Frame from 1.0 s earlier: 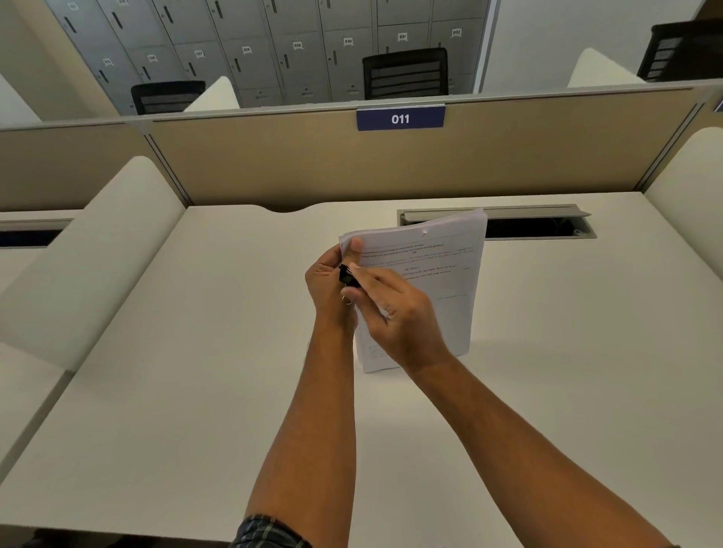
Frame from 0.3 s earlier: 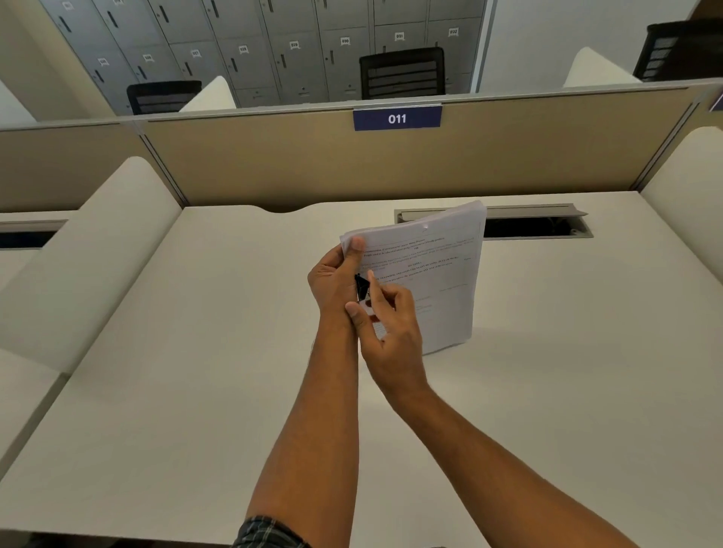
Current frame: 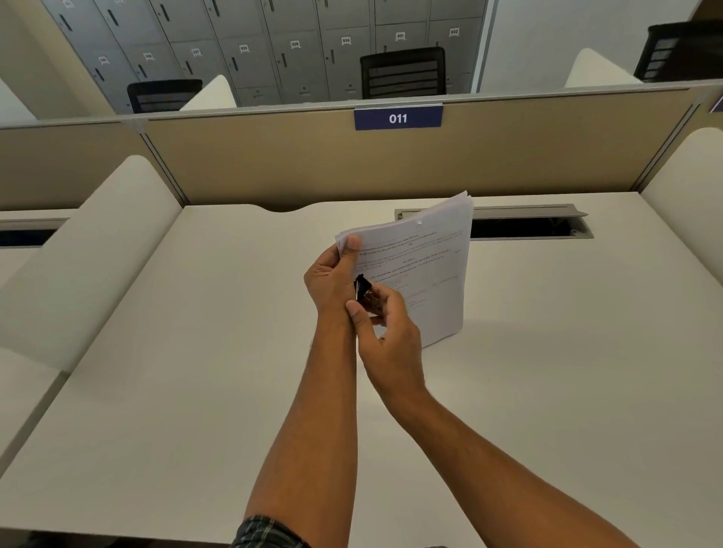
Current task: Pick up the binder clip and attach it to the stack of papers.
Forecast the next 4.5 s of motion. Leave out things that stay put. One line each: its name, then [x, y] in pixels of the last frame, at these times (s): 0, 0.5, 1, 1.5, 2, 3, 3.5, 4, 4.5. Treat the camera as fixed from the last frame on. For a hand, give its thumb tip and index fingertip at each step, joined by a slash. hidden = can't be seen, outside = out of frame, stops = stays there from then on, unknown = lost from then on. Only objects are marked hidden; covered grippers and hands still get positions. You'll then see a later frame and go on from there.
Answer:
black binder clip: [363, 288] [369, 293] [387, 252] [399, 253] [383, 222] [376, 232] [370, 229] [351, 213] [347, 239]
stack of printed papers: [413, 277] [419, 284] [417, 295] [420, 301] [423, 303] [424, 304] [423, 300] [406, 266] [404, 295]
left hand: [353, 240]/[360, 250] [360, 239]/[367, 246] [371, 238]/[377, 243] [367, 243]/[375, 248] [367, 243]/[375, 243] [379, 243]/[369, 227] [379, 238]/[377, 231] [362, 225]/[363, 214] [359, 249]/[359, 239]
right hand: [351, 305]/[366, 286] [363, 309]/[366, 294] [401, 271]/[406, 244] [413, 268]/[414, 247] [398, 221]/[377, 208] [374, 219]/[368, 220] [358, 231]/[343, 196] [439, 286]/[459, 230] [430, 284]/[436, 266]

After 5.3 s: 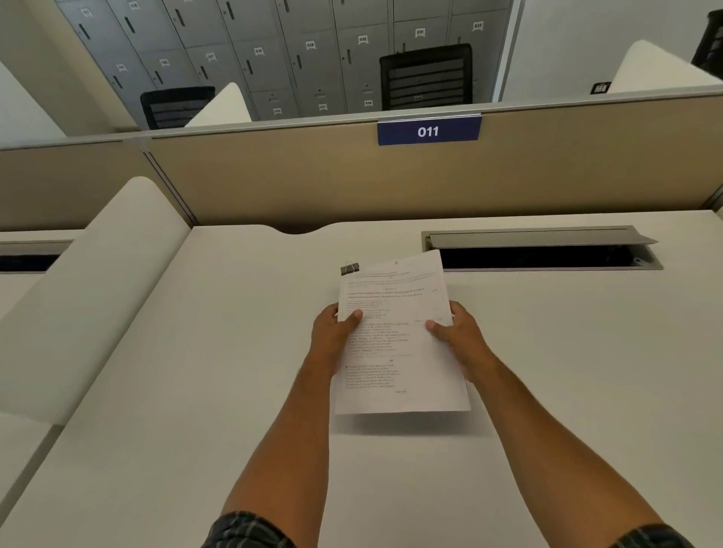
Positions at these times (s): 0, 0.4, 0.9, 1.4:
black binder clip: [350, 269] [347, 241] [346, 230] [345, 225]
stack of printed papers: [398, 337] [384, 294] [381, 283] [381, 275]
left hand: [362, 312]/[359, 308] [346, 299]/[342, 291] [345, 288]/[331, 277] [347, 283]/[335, 272]
right hand: [425, 321]/[432, 305] [415, 279]/[417, 270] [410, 282]/[423, 268] [416, 275]/[419, 267]

